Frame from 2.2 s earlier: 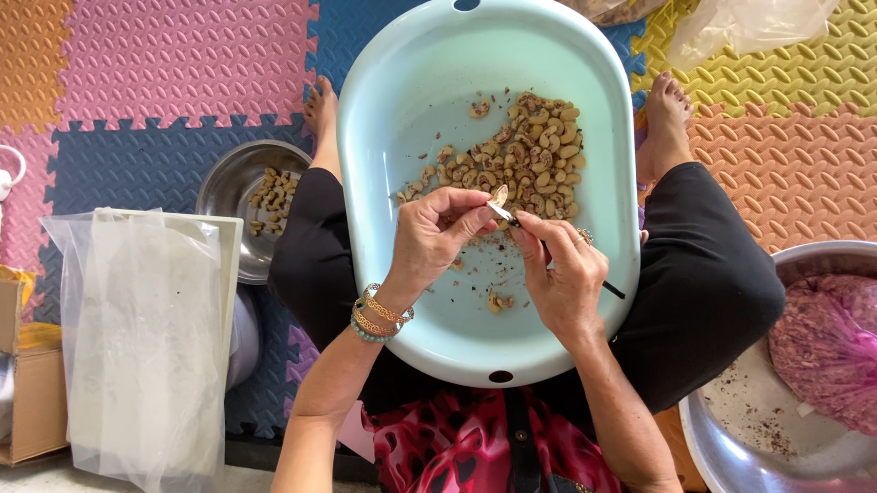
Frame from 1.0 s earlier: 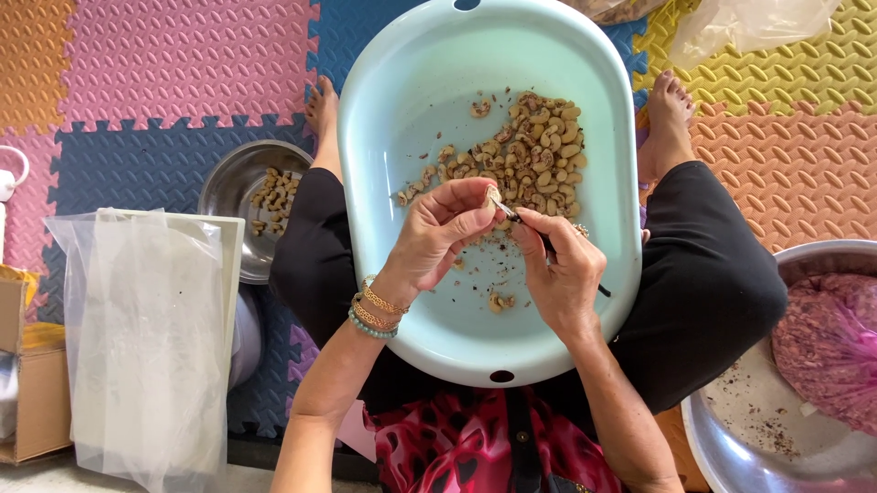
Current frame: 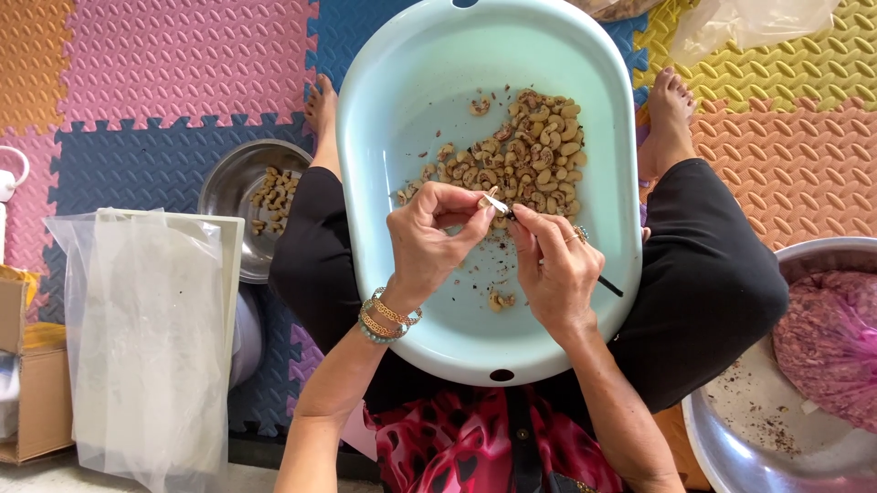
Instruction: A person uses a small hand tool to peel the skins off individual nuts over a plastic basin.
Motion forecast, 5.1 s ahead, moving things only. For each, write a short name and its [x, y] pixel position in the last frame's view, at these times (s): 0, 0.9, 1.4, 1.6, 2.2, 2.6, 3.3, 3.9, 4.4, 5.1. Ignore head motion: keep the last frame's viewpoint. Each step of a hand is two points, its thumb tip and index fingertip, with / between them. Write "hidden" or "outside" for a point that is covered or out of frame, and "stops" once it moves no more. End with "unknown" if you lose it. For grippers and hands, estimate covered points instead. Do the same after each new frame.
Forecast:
small black-handled peeling knife: [517, 216] [518, 222] [530, 206] [522, 219] [515, 216] [513, 215] [518, 215] [517, 219] [543, 203] [591, 191]
left hand: [490, 210]/[475, 201] [492, 215]/[472, 209] [493, 219]/[480, 211] [491, 209]/[476, 195] [484, 209]/[464, 200] [479, 208]/[460, 201] [475, 204]/[472, 192] [476, 204]/[473, 194] [483, 214]/[482, 203] [286, 151]/[281, 138]
right hand: [519, 219]/[517, 210] [521, 225]/[519, 215] [534, 205]/[531, 199] [524, 217]/[521, 212] [517, 217]/[514, 209] [514, 215]/[511, 208] [523, 220]/[518, 212] [522, 222]/[517, 217] [545, 203]/[543, 193] [592, 199]/[593, 184]

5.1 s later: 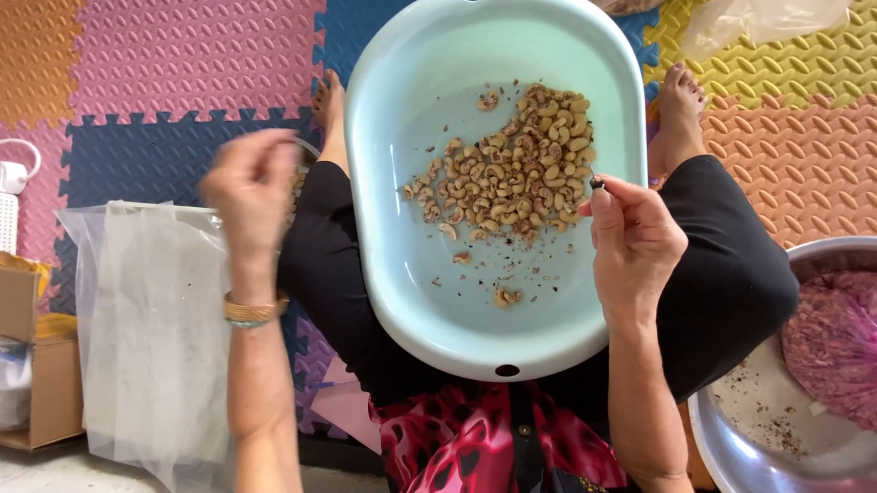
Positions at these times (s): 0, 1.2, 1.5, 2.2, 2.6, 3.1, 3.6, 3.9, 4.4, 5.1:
small black-handled peeling knife: [598, 185] [533, 223] [534, 228] [534, 234] [535, 231] [553, 218] [539, 225] [550, 220] [547, 217] [553, 212]
left hand: [292, 145]/[287, 131] [508, 226]/[517, 183] [507, 229]/[520, 187] [504, 234]/[520, 197] [505, 234]/[517, 196] [514, 224]/[515, 184] [517, 226]/[520, 188] [518, 218]/[521, 183] [512, 214]/[513, 188] [485, 184]/[502, 165]
right hand: [598, 193]/[600, 178] [541, 226]/[534, 216] [541, 231]/[533, 225] [541, 235]/[531, 229] [538, 233]/[533, 226] [556, 220]/[557, 209] [547, 227]/[538, 217] [555, 223]/[553, 214] [550, 219]/[549, 208] [560, 215]/[557, 208]

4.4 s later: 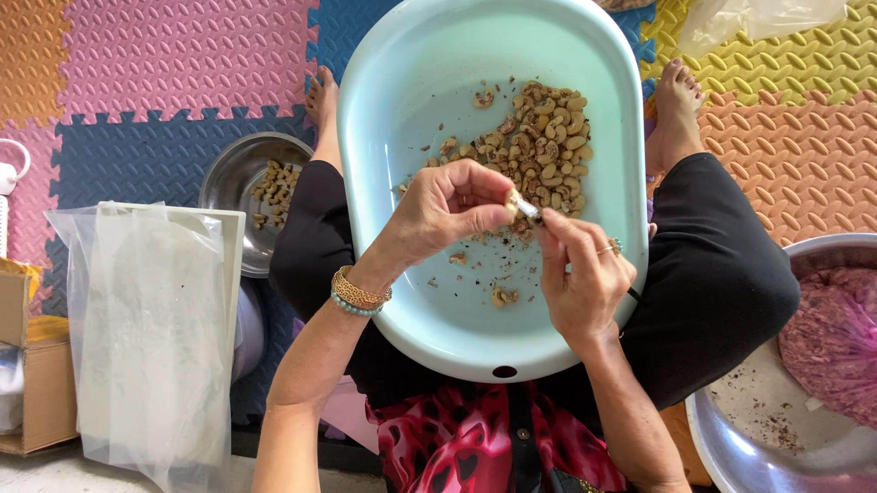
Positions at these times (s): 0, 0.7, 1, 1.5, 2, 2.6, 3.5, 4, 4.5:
small black-handled peeling knife: [544, 220] [550, 216] [570, 208] [553, 209] [512, 226] [497, 245] stops
cashew nut: [511, 201] [497, 187] [234, 129] [251, 182] [392, 212] [460, 222] [468, 222] [474, 224] [475, 227]
left hand: [509, 219]/[510, 192] [481, 188]/[498, 168] [233, 138]/[212, 117] [234, 189]/[238, 170] [395, 228]/[379, 206] [462, 239]/[447, 222] [466, 239]/[454, 229] [473, 237]/[461, 227] [475, 241]/[456, 235]
right hand: [547, 223]/[545, 212] [556, 219]/[553, 212] [572, 221]/[576, 207] [558, 221]/[558, 205] [522, 231]/[519, 224] [498, 242]/[493, 234] [505, 242]/[500, 232] stops

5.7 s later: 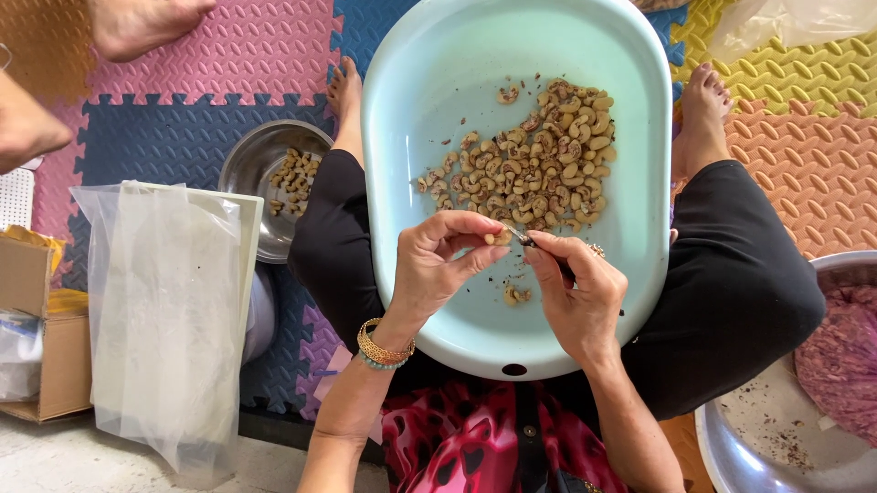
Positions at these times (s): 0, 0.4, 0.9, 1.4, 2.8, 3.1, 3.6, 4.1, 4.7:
small black-handled peeling knife: [533, 244] [534, 247] [531, 253] [531, 266] [598, 248] [597, 240] [595, 237] [605, 234] [575, 239]
cashew nut: [500, 237] [506, 236] [501, 247] [497, 251] [321, 154] hidden hidden hidden hidden
left hand: [505, 253]/[491, 228] [512, 255]/[499, 238] [504, 272]/[492, 230] [496, 270]/[500, 236] [327, 165]/[309, 142] [281, 160]/[238, 125] [499, 212]/[503, 220] [544, 208]/[548, 193] [537, 237]/[542, 201]
right hand: [535, 243]/[532, 240] [535, 248]/[532, 241] [535, 257]/[531, 247] [535, 266]/[527, 260] [601, 250]/[597, 238] [601, 247]/[597, 231] [599, 247]/[597, 232] [609, 243]/[604, 227] [578, 244]/[572, 234]

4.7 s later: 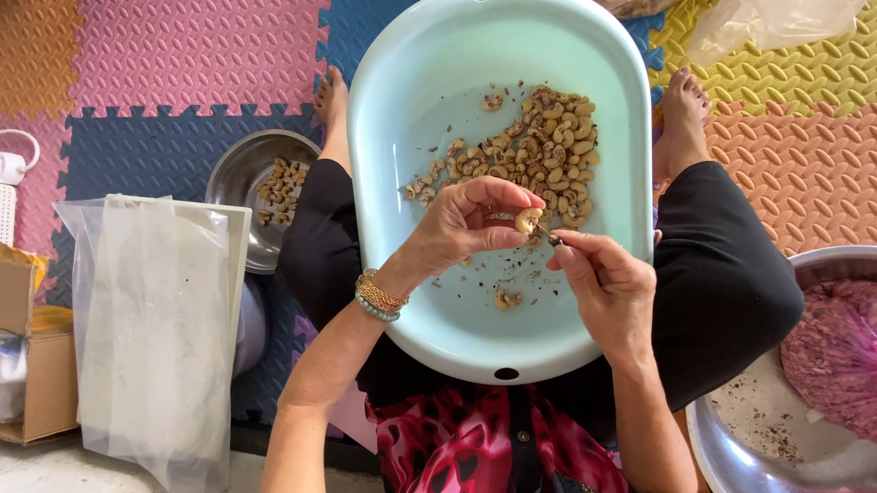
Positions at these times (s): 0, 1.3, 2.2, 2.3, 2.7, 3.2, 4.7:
small black-handled peeling knife: [556, 241] [548, 244] [556, 233] [556, 233] [554, 234] [546, 238] [582, 210]
cashew nut: [528, 220] [524, 223] [521, 214] [521, 213] [522, 216] [519, 209] [553, 196]
left hand: [520, 240]/[524, 205] [517, 242]/[521, 207] [510, 225]/[516, 188] [510, 225]/[516, 189] [512, 229]/[517, 191] [506, 216]/[513, 186] [546, 212]/[553, 173]
right hand: [559, 245]/[553, 236] [550, 244]/[548, 237] [564, 237]/[554, 227] [563, 236]/[553, 226] [557, 236]/[551, 224] [551, 239]/[541, 231] [582, 216]/[575, 201]

